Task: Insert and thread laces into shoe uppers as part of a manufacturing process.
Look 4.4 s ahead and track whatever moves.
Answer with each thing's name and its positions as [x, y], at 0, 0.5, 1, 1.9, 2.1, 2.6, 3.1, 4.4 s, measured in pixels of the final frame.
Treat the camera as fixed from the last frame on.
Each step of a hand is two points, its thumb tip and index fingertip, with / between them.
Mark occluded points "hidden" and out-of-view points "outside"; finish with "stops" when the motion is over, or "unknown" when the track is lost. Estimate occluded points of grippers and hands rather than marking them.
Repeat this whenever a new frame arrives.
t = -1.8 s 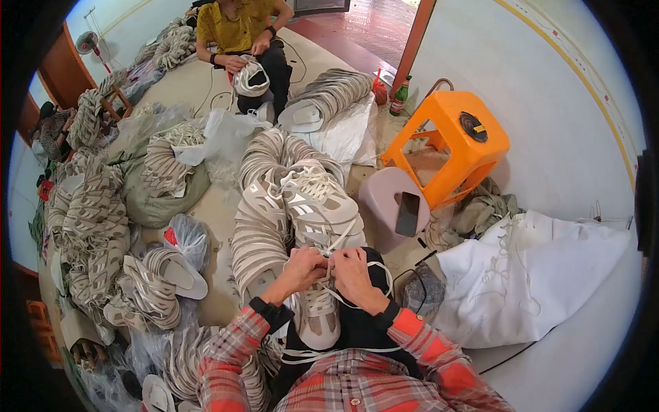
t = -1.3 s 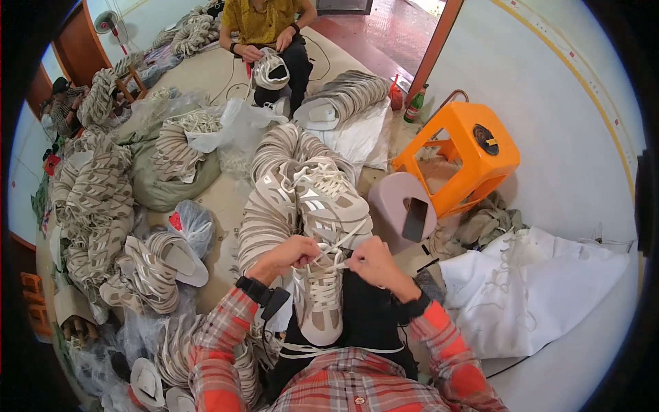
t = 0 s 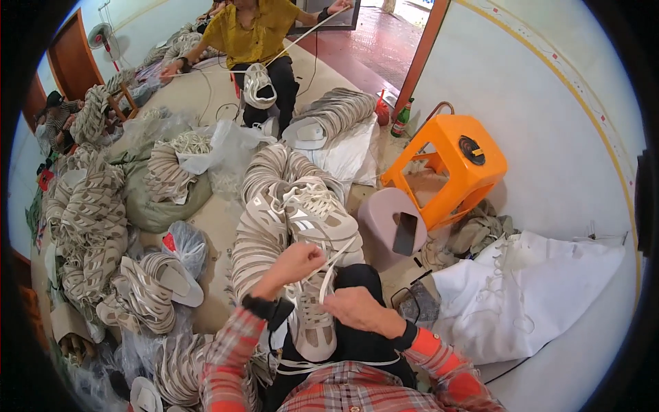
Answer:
laced beige shoe upper: [312, 317] [318, 312] [312, 318] [272, 315] [274, 306] [257, 319] [251, 297] hidden
large bundle of laced shoe uppers: [291, 232] [291, 232] [291, 232] [291, 232] [291, 232] [291, 232] [293, 244] [250, 321]
white shoelace: [326, 280] [325, 283] [319, 301] hidden hidden hidden hidden hidden
left hand: [324, 262]/[320, 260] [312, 235]/[318, 239] [302, 258]/[305, 257] [246, 283]/[236, 274] [245, 278]/[235, 271] [248, 306]/[231, 281] [236, 311]/[226, 285] [115, 366]/[123, 360]
right hand: [327, 310]/[326, 304] [323, 228]/[321, 232] [303, 251]/[300, 251] [276, 307]/[270, 292] [256, 323]/[250, 318] [248, 329]/[234, 317] [325, 242]/[334, 212] [321, 372]/[316, 352]

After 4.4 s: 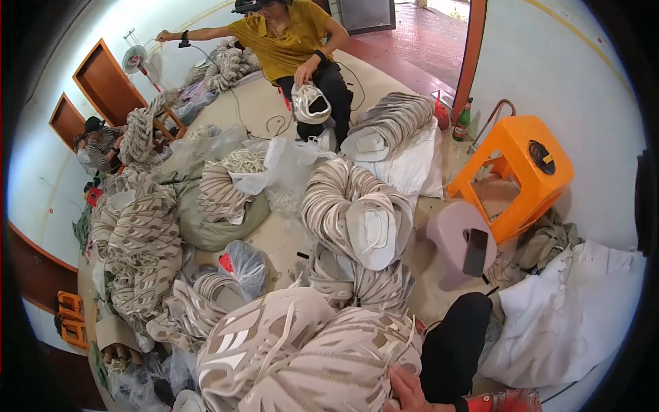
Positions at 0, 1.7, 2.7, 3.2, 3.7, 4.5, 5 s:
large bundle of laced shoe uppers: [309, 355] [255, 287] [268, 261] stops
small bundle of unlaced shoe uppers: [196, 309] [196, 309] [197, 311] [104, 289] [337, 314] [356, 316] [357, 326]
left hand: [161, 380]/[171, 374] [230, 311]/[220, 305] [175, 325]/[173, 327] unknown
right hand: outside/[377, 400] [295, 269]/[296, 234] [312, 267]/[315, 229] [287, 292]/[292, 255] [368, 328]/[354, 280] [374, 307]/[369, 291] [387, 317]/[368, 307]

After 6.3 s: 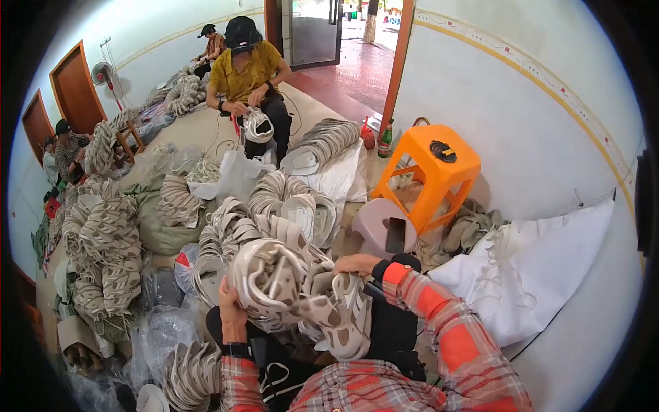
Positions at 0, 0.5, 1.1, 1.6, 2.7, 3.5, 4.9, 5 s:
small bundle of unlaced shoe uppers: [301, 288] [285, 288] [280, 281] [280, 278] [343, 272] [315, 254] [299, 285] [298, 290]
left hand: [233, 288]/[236, 269] [205, 285]/[215, 272] [201, 259]/[209, 250] [213, 228]/[212, 230] [321, 299]/[327, 303] [280, 253]/[291, 250] [270, 320]/[266, 296] [269, 323]/[262, 301]
right hand: [336, 276]/[333, 276] [350, 301]/[332, 273] [349, 301]/[327, 279] [313, 290]/[305, 284] [362, 258]/[348, 246] [414, 251]/[395, 231] [308, 225]/[297, 221] [304, 240]/[292, 234]

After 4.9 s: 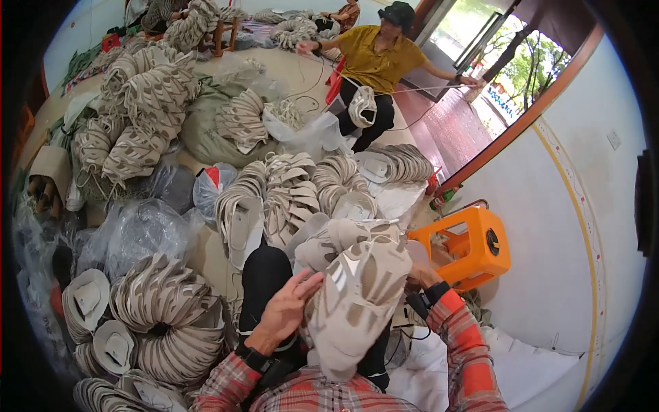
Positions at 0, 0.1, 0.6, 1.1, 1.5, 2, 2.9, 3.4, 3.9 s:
small bundle of unlaced shoe uppers: [355, 283] [350, 288] [347, 280] [323, 266] [318, 266] [332, 266] [327, 269] stops
left hand: [311, 302]/[312, 274] [304, 303]/[301, 276] [332, 331]/[316, 300] [295, 276]/[300, 276] [317, 300]/[296, 272] [307, 306]/[298, 277] [310, 288]/[307, 258] [332, 294]/[332, 271] [328, 289]/[331, 268]
right hand: [396, 238]/[382, 226] [385, 248]/[372, 235] [374, 272]/[360, 256] [338, 258]/[332, 247] [340, 256]/[337, 249] [343, 264]/[341, 253] [339, 281]/[337, 261] [346, 291]/[346, 274] [341, 287]/[342, 272]

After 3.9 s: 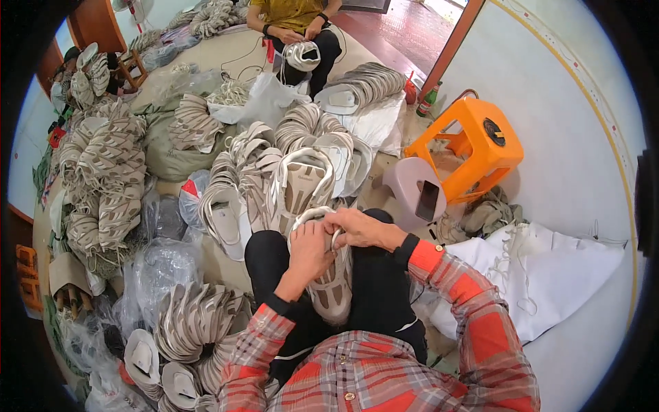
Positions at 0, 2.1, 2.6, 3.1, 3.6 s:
white shoelace: [293, 355] [316, 280] [337, 317] stops
left hand: [328, 251]/[322, 228] [94, 327]/[92, 309] [237, 319]/[236, 315] [318, 287]/[316, 279] [320, 288]/[318, 278]
right hand: [337, 246]/[332, 230] [441, 236]/[440, 235] [399, 259]/[396, 248] [344, 287]/[342, 282] [341, 282]/[340, 280]

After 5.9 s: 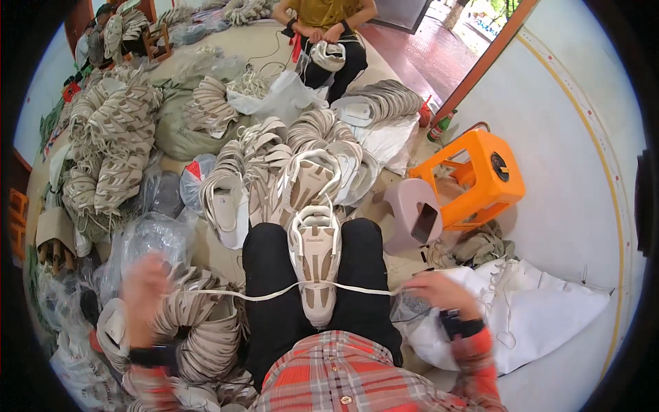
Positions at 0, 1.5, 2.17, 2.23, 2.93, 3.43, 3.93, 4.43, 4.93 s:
white shoelace: [316, 284] [318, 287] [353, 187] [441, 159] [356, 298] [328, 284] [322, 287] [326, 287] [330, 289]
left hand: [137, 275]/[148, 270] [331, 292]/[336, 285] [326, 327]/[336, 316] [326, 322]/[334, 309] [263, 262]/[260, 262] [284, 280]/[288, 276] [322, 285]/[326, 279] [318, 282]/[317, 278] [316, 274]/[321, 265]
right hand: [417, 292]/[407, 283] [337, 284]/[334, 276] [536, 144]/[507, 135] [561, 157]/[535, 146] [616, 239]/[611, 227] [370, 281]/[364, 273] [331, 288]/[336, 288] [336, 290]/[337, 286] [336, 289]/[335, 285]

